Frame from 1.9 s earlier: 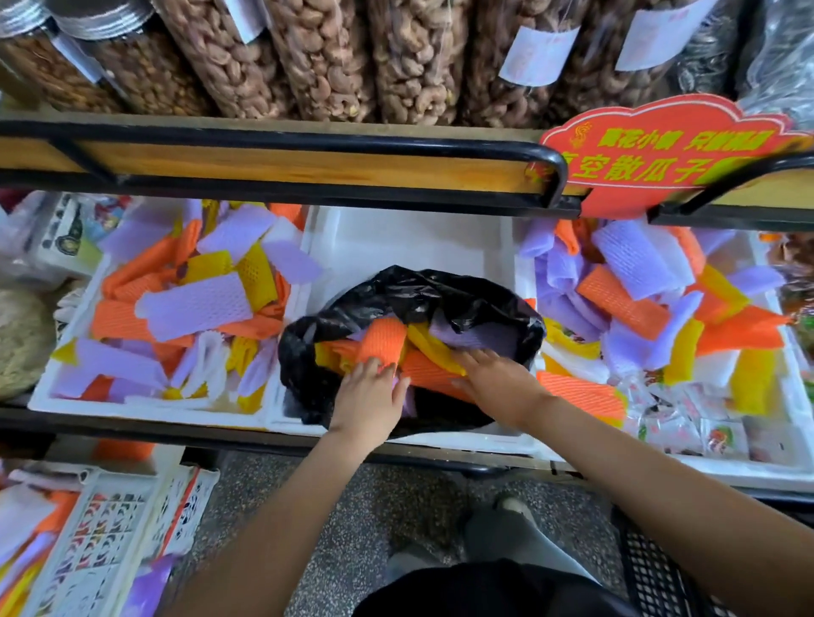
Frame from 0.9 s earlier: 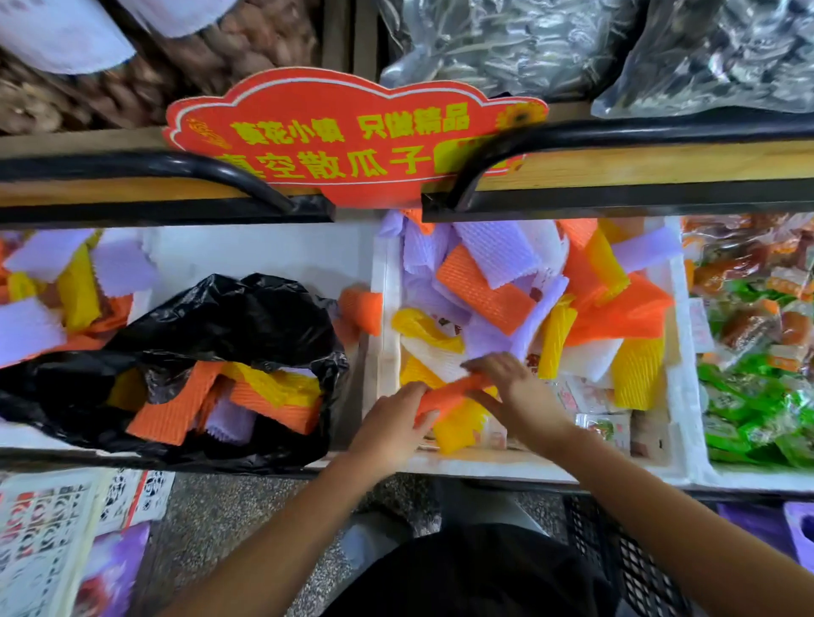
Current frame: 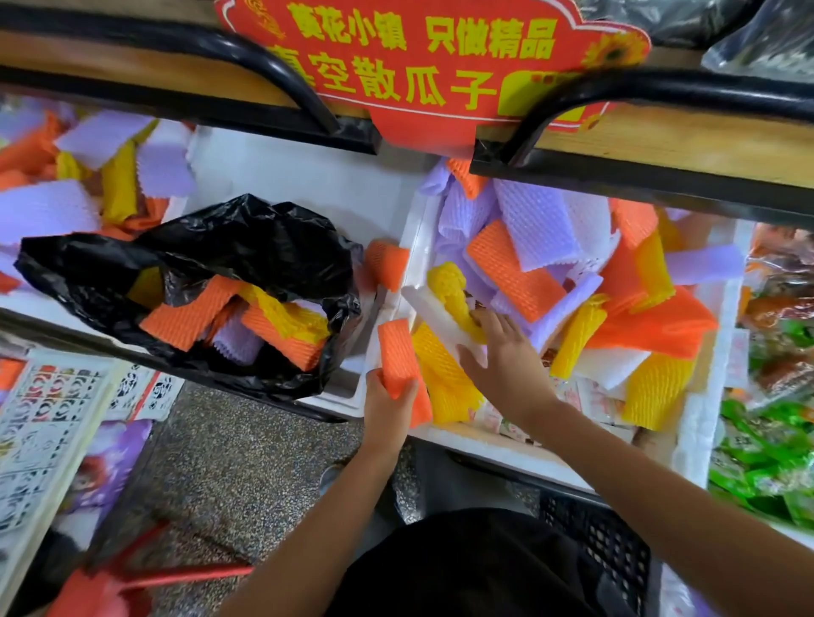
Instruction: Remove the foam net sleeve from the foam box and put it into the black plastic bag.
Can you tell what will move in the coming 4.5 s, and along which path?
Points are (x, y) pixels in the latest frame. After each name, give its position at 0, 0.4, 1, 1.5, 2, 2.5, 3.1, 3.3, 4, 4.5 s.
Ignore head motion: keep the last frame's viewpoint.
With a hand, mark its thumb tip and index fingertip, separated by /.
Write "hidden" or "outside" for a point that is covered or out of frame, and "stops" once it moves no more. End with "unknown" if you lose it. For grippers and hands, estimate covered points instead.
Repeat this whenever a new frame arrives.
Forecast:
black plastic bag: (210, 274) (210, 274) (210, 274) (210, 274) (210, 274) (210, 274) (210, 274) (210, 274) (210, 274) (245, 287)
orange foam net sleeve: (402, 366) (399, 350) (356, 390) (376, 364) (379, 361) (378, 344) (376, 319) (376, 309) (142, 307) (189, 352)
white foam net sleeve: (443, 324) (404, 361) (383, 447) (407, 423) hidden hidden hidden hidden (188, 315) (202, 326)
yellow foam net sleeve: (452, 293) (425, 347) (382, 394) (402, 368) (387, 354) (376, 374) (407, 337) (405, 310) (210, 254) (215, 290)
yellow foam net sleeve: (445, 378) (445, 378) (437, 354) (454, 345) (415, 375) (405, 393) (433, 364) (427, 333) (197, 249) (211, 301)
orange foam net sleeve: (387, 263) (387, 263) (387, 263) (387, 263) (387, 263) (388, 265) (464, 337) (464, 313) (153, 198) hidden
left hand: (416, 376)/(396, 368) (431, 372)/(427, 379) (380, 406)/(365, 399) (403, 377)/(382, 374) (425, 380)/(401, 365) (408, 397)/(386, 386) (455, 367)/(425, 357) (421, 359)/(405, 338) (93, 355)/(90, 310) (53, 271)/(49, 284)
right hand: (462, 353)/(471, 322) (425, 423)/(423, 378) (430, 385)/(457, 346) (463, 361)/(468, 337) (442, 352)/(428, 336) (401, 273)/(413, 269) (473, 410)/(456, 354) (430, 410)/(449, 336) (151, 354)/(213, 273) (197, 352)/(216, 276)

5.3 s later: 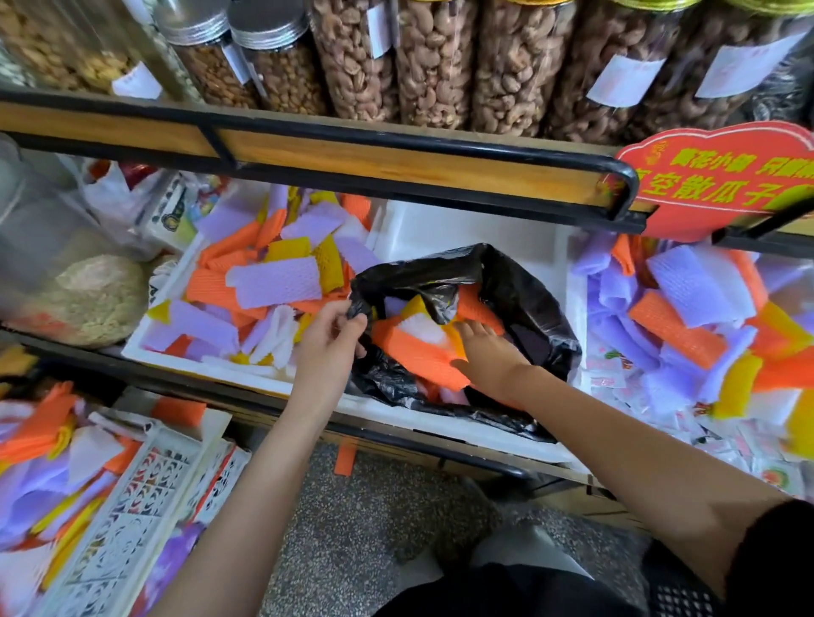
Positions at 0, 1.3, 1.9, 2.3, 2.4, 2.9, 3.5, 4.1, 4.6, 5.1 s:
black plastic bag: (464, 333) (366, 337) (366, 337) (366, 337) (366, 337) (366, 337) (366, 337) (366, 337) (366, 337) (437, 336)
yellow foam net sleeve: (413, 312) (486, 326) (486, 326) (486, 326) (486, 326) (486, 326) (486, 326) hidden hidden hidden
orange foam net sleeve: (677, 328) (674, 330) (675, 387) (666, 374) (654, 373) (652, 381) (647, 363) (558, 347) (349, 358) (447, 323)
purple foam net sleeve: (726, 363) (729, 360) (748, 380) (683, 361) (674, 360) (670, 368) (666, 344) (589, 321) (375, 329) (476, 320)
yellow foam net sleeve: (735, 385) (739, 373) (756, 371) (711, 391) (698, 401) (692, 409) (692, 384) (632, 358) (425, 352) (488, 358)
wide orange foam net sleeve: (786, 369) (786, 369) (786, 369) (786, 369) (786, 369) (766, 373) (801, 387) (745, 338) (479, 365) (507, 382)
wide purple foam net sleeve: (687, 285) (687, 285) (687, 285) (687, 285) (687, 285) (687, 285) (688, 336) (613, 268) (403, 273) (502, 299)
left hand: (358, 315)/(365, 314) (675, 334)/(670, 342) (666, 398)/(679, 393) (720, 399)/(698, 400) (705, 397)/(680, 397) (692, 406)/(672, 398) (687, 387)/(681, 369) (624, 368)/(596, 392) (417, 363)/(404, 381) (479, 357)/(450, 312)
right hand: (453, 359)/(455, 318) (727, 392)/(745, 374) (745, 412)/(751, 384) (725, 415)/(704, 392) (744, 408)/(735, 384) (793, 367)/(797, 364) (813, 417)/outside (703, 389)/(724, 372) (493, 392)/(500, 361) (528, 363)/(538, 328)

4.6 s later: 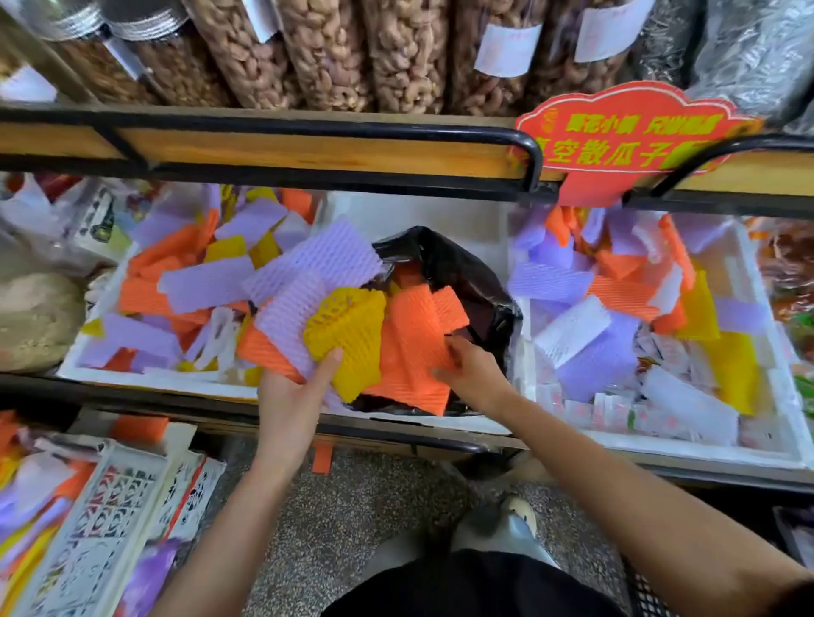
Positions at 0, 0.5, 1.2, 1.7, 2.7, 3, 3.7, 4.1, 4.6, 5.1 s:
black plastic bag: (439, 299) (386, 318) (359, 306) (356, 323) (405, 328) (369, 351) stops
orange foam net sleeve: (265, 350) (374, 307) (399, 293) (392, 294) (468, 302) stops
purple foam net sleeve: (290, 318) (403, 302) (426, 287) (425, 295) (490, 314) (494, 315) (505, 318) stops
yellow foam net sleeve: (347, 337) (419, 339) (430, 321) (440, 340) (510, 343) (518, 337) (537, 321) stops
wide orange foam net sleeve: (417, 346) (446, 360) (437, 346) hidden hidden hidden hidden hidden hidden hidden
wide purple foam net sleeve: (324, 261) (433, 278) (459, 274) (477, 270) (516, 298) hidden hidden hidden hidden hidden
white foam net sleeve: (572, 331) (572, 331) (572, 331) (572, 331) (572, 331) (572, 331) (582, 332) (656, 317) (580, 340) (595, 332)
white foam net sleeve: (689, 406) (689, 406) (689, 406) (689, 406) (689, 406) (689, 406) (694, 389) (709, 351) (619, 371) (644, 359)
purple foam net sleeve: (600, 360) (600, 360) (600, 360) (600, 360) (600, 360) (600, 360) (600, 360) (611, 377) (624, 399) (667, 348)
left hand: (335, 348)/(331, 368) (407, 337)/(379, 296) (408, 323)/(397, 275) (421, 331)/(404, 304) (474, 317)/(447, 299) (633, 268)/(629, 244) (572, 344)/(558, 324) (674, 334)/(654, 324) (614, 363)/(580, 359) (637, 346)/(592, 347)
right hand: (431, 370)/(439, 340) (465, 339)/(473, 304) (512, 320)/(518, 307) (547, 257)/(552, 270) (575, 274)/(577, 280) (656, 314)/(657, 300) (701, 393)/(694, 377) (695, 362)/(696, 347) (656, 406)/(645, 366) (695, 364)/(685, 338)

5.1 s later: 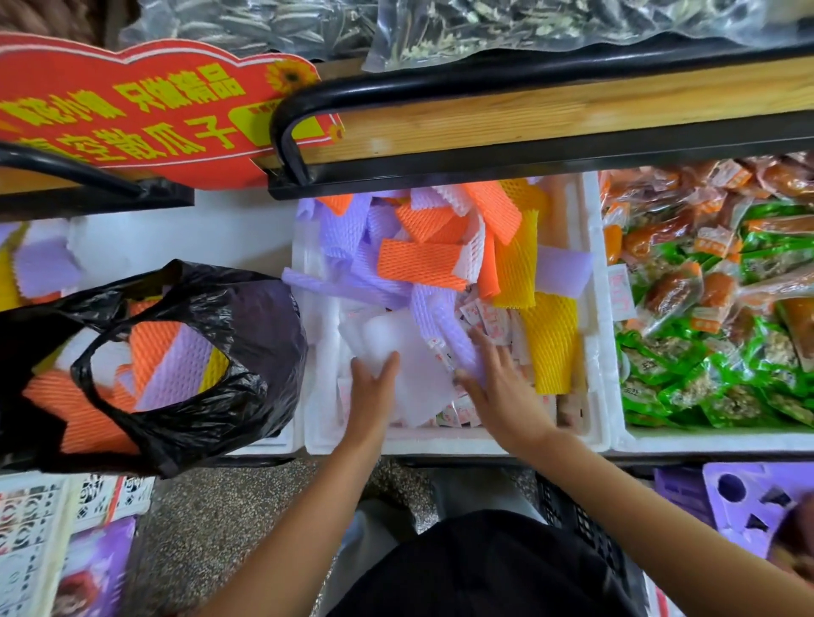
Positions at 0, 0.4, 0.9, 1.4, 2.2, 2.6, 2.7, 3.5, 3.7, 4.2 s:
white foam net sleeve: (362, 333) (426, 315) (389, 333) (391, 345) (338, 339) (337, 324) (342, 317) outside outside outside
white foam net sleeve: (407, 365) (436, 328) hidden hidden hidden hidden hidden outside outside outside
purple foam net sleeve: (455, 337) (449, 345) (424, 375) (430, 374) (360, 374) (361, 358) (367, 353) outside outside (53, 366)
long yellow foam net sleeve: (551, 341) (551, 341) (546, 318) (496, 393) (414, 404) (412, 394) (417, 391) outside outside hidden
yellow foam net sleeve: (515, 261) (515, 261) (515, 261) (515, 261) (512, 273) (523, 287) (539, 283) (37, 457) outside (15, 338)
purple foam net sleeve: (562, 271) (562, 271) (562, 271) (562, 271) (544, 321) (534, 347) (547, 354) outside outside hidden
left hand: (402, 349)/(373, 346) (491, 389)/(453, 352) (428, 377)/(414, 363) (448, 376)/(433, 371) (398, 386)/(375, 367) (400, 371)/(376, 355) (411, 368)/(381, 348) outside outside (6, 467)/outside
right hand: (450, 374)/(466, 327) (451, 422)/(463, 346) (514, 364)/(548, 325) (488, 401)/(489, 370) (501, 290)/(554, 257) (517, 306)/(545, 297) (528, 309)/(557, 283) outside/(49, 432) outside outside/(27, 340)

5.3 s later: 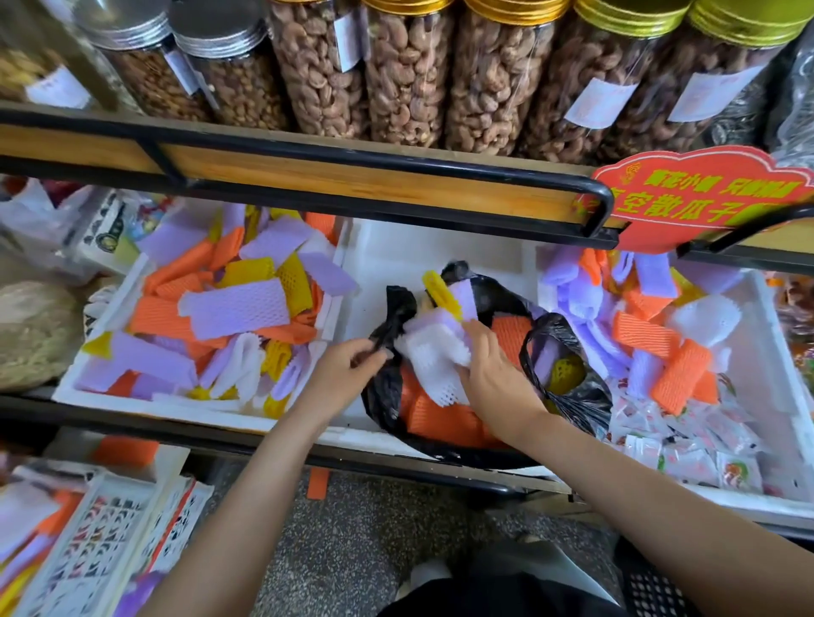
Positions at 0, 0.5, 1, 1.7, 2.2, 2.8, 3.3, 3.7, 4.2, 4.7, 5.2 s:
black plastic bag: (483, 375) (475, 360) (475, 370) (398, 384) stops
white foam net sleeve: (435, 363) (414, 337) (413, 382) stops
orange foam net sleeve: (645, 336) (645, 336) (645, 336) (645, 336) (637, 349) (699, 373) (617, 381) (609, 374) (634, 358) (616, 353) (662, 349)
orange foam net sleeve: (680, 375) (680, 375) (680, 375) (680, 375) (668, 380) (721, 408) (647, 414) (633, 394) (672, 394) (652, 384) hidden
purple foam net sleeve: (642, 374) (642, 374) (642, 374) (642, 374) (642, 374) (642, 374) (632, 367) (673, 397) (655, 408) (641, 403) (671, 383)
white foam net sleeve: (705, 319) (705, 319) (705, 319) (705, 319) (705, 319) (705, 319) (705, 319) (705, 319) (705, 319) (696, 331) (713, 379)
left hand: (383, 352)/(386, 355) (345, 320)/(357, 328) (412, 308)/(400, 303) (662, 346)/(643, 333) (629, 349)/(622, 325) (712, 382)/(707, 385) (637, 406)/(630, 404) (632, 387)/(636, 397) (662, 407)/(646, 399) (646, 400)/(633, 394) (724, 413)/(671, 386)
right hand: (468, 376)/(466, 329) (425, 338)/(435, 306) (483, 350)/(470, 306) (716, 389)/(722, 366) (676, 373)/(682, 374) (723, 400)/(719, 397) (640, 375)/(649, 366) (692, 402)/(684, 384) (702, 374)/(717, 338) (717, 347)/(709, 339) (741, 389)/(707, 383)

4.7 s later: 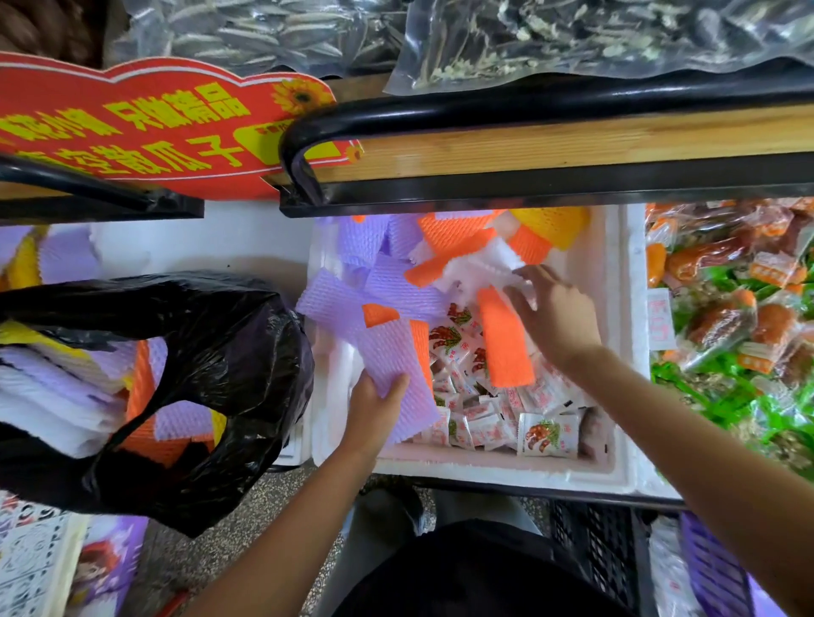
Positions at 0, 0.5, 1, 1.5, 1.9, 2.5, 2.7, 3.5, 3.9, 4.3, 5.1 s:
black plastic bag: (159, 388) (159, 388) (159, 388) (159, 388) (159, 388) (159, 388) (159, 388) (159, 388) (160, 377) (45, 400) outside
orange foam net sleeve: (380, 314) (416, 310) (345, 353) (327, 367) (318, 372) (211, 310) outside (3, 315) hidden hidden hidden
purple foam net sleeve: (397, 378) (409, 360) (348, 401) (332, 415) (328, 418) (222, 393) outside (25, 375) (184, 437) (84, 337) (40, 352)
white foam net sleeve: (487, 270) (449, 354) (405, 407) (388, 419) (387, 421) (277, 374) outside (62, 380) (229, 400) (119, 384) (80, 405)
orange foam net sleeve: (505, 337) (505, 337) (481, 339) (430, 323) (413, 318) (334, 413) outside (46, 458) (69, 447) (92, 435) (138, 438)
orange foam net sleeve: (448, 258) (448, 258) (448, 258) (448, 258) (442, 308) (299, 323) outside (65, 357) hidden hidden hidden
left hand: (405, 373)/(398, 364) (462, 397)/(432, 355) (401, 415)/(379, 394) (385, 433)/(364, 413) (378, 431)/(361, 415) (277, 422)/(249, 364) outside (53, 414)/outside (160, 445)/(180, 392) (102, 380)/(57, 324) (40, 367)/(4, 315)
right hand: (508, 291)/(513, 276) (467, 372)/(451, 357) (504, 347)/(505, 333) (449, 304)/(439, 258) (445, 324)/(458, 302) (320, 418)/(343, 381) (61, 464)/(53, 414) (230, 390)/(181, 322) (226, 362)/(237, 390) (47, 358)/(53, 387) (183, 363)/(230, 369)

